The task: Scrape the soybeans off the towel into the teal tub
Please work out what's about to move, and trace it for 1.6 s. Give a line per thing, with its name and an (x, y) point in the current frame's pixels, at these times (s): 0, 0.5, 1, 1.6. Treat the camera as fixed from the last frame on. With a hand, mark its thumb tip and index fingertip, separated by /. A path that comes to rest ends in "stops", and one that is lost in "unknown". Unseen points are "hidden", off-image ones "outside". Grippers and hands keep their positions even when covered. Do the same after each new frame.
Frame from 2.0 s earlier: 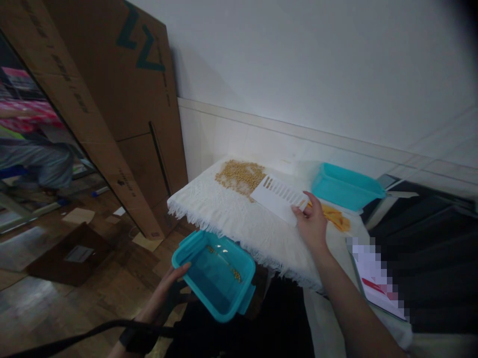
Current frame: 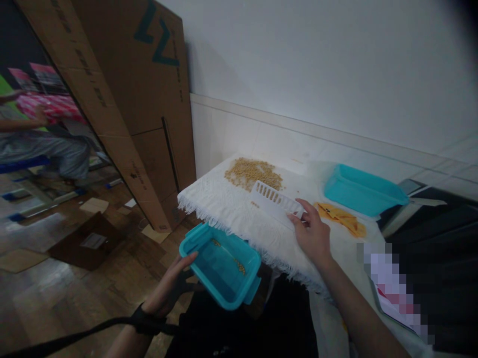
white slotted plastic scraper: (276, 204) (273, 215) (273, 218) (266, 228)
right hand: (290, 214)/(294, 202) (287, 225)/(285, 217) (289, 228)/(289, 219) (286, 238)/(282, 230)

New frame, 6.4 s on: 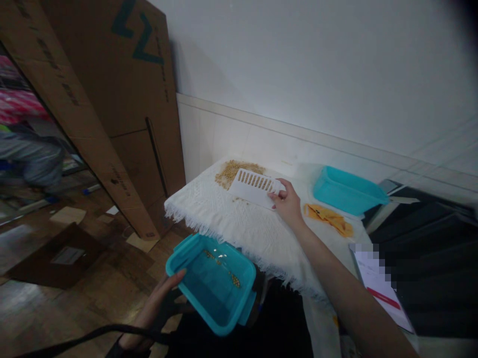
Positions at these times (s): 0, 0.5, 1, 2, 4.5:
white slotted plastic scraper: (255, 189) (255, 189) (254, 188) (253, 192) (276, 206)
right hand: (268, 191)/(274, 179) (266, 192)/(272, 180) (265, 192)/(272, 179) (264, 196)/(270, 183) (288, 214)/(299, 205)

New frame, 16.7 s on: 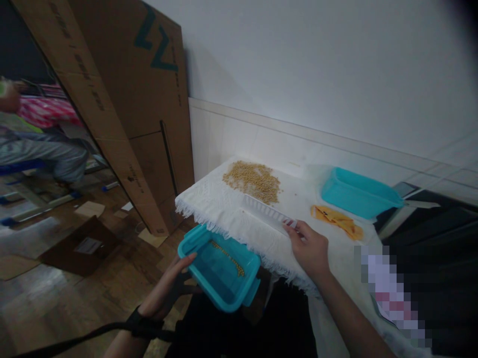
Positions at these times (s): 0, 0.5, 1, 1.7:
white slotted plastic scraper: (269, 217) (267, 248) (295, 201) (309, 206)
right hand: (286, 224)/(284, 225) (287, 258)/(276, 256) (311, 204)/(315, 210) (327, 211)/(328, 215)

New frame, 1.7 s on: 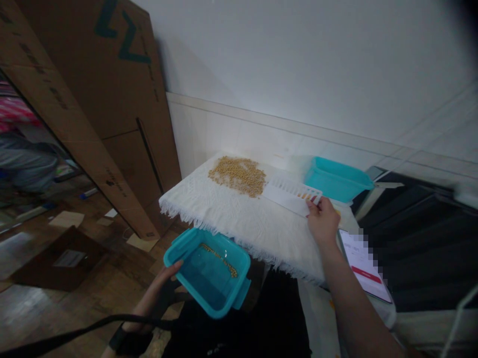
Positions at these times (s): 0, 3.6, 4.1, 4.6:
white slotted plastic scraper: (292, 196) (256, 179) (255, 182) (258, 183)
right hand: (308, 199)/(309, 203) (267, 181)/(272, 185) (267, 183)/(272, 184) (270, 184)/(275, 185)

